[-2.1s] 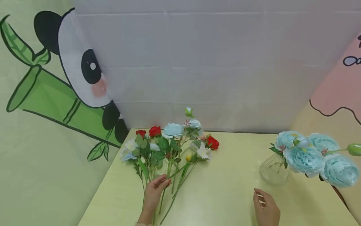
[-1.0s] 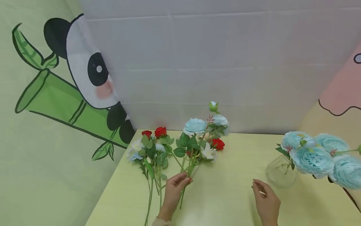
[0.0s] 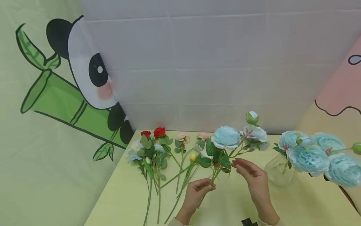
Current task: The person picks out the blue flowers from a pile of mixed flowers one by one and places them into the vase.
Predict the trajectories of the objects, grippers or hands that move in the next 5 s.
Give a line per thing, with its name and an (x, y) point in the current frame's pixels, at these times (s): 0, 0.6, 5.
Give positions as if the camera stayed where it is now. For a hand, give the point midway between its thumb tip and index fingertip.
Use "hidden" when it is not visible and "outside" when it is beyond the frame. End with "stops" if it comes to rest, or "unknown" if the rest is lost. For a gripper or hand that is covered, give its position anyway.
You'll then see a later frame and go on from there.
light blue peony sprig with leaves: (229, 148) (249, 155) hidden
left hand: (207, 183) (214, 186) (199, 193)
right hand: (231, 162) (239, 165) unknown

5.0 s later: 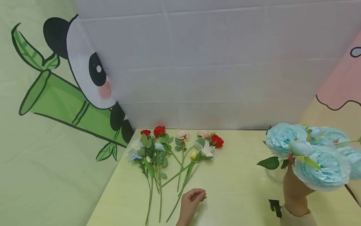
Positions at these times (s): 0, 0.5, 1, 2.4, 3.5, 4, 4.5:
light blue peony sprig with leaves: hidden (323, 149) (332, 145) (308, 145) hidden (319, 150) hidden

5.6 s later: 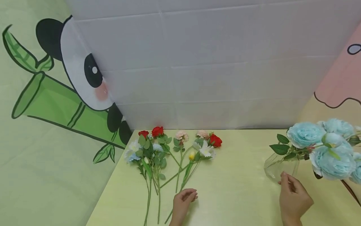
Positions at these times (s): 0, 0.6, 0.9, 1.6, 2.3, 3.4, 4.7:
blue carnation: (135, 160) (135, 160) (135, 160) (135, 160) (135, 160) (136, 161) (111, 139)
left hand: (191, 190) (164, 183) (151, 187) (143, 191) (147, 196) (143, 195) (136, 171)
right hand: (279, 172) (270, 182) (259, 187) (261, 191) (263, 194) (267, 197) (264, 196)

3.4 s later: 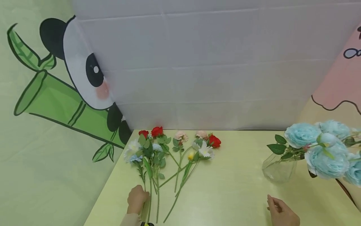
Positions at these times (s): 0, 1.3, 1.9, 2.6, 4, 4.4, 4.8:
blue carnation: (136, 160) (112, 138) (135, 132) (142, 140) (190, 141) (201, 141) (209, 143)
left hand: (142, 195) (136, 170) (149, 169) (165, 169) (198, 173) (204, 176) (209, 177)
right hand: (264, 196) (261, 195) (258, 193) (246, 184) (214, 175) (210, 173) (208, 173)

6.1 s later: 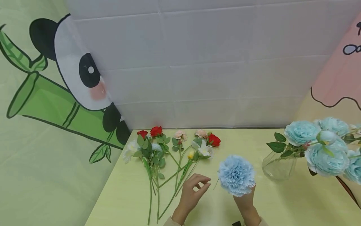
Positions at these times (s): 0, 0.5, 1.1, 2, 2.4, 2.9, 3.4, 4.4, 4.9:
blue carnation: (236, 176) (241, 179) (220, 186) (218, 177) (229, 164) (240, 147) (246, 138) (266, 140) hidden
left hand: (205, 181) (201, 184) (200, 187) (202, 187) (201, 187) stops
right hand: (226, 171) (235, 165) (235, 153) (245, 147) (256, 144) (266, 141) (271, 143) (280, 149) unknown

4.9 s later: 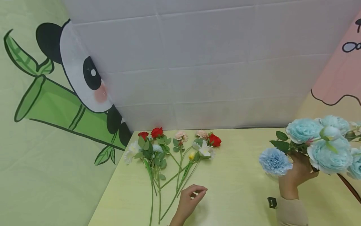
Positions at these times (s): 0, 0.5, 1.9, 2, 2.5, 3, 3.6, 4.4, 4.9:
left hand: (201, 189) (202, 190) (198, 189) (197, 188) (196, 189) (185, 188) (159, 184) (156, 185) (154, 187)

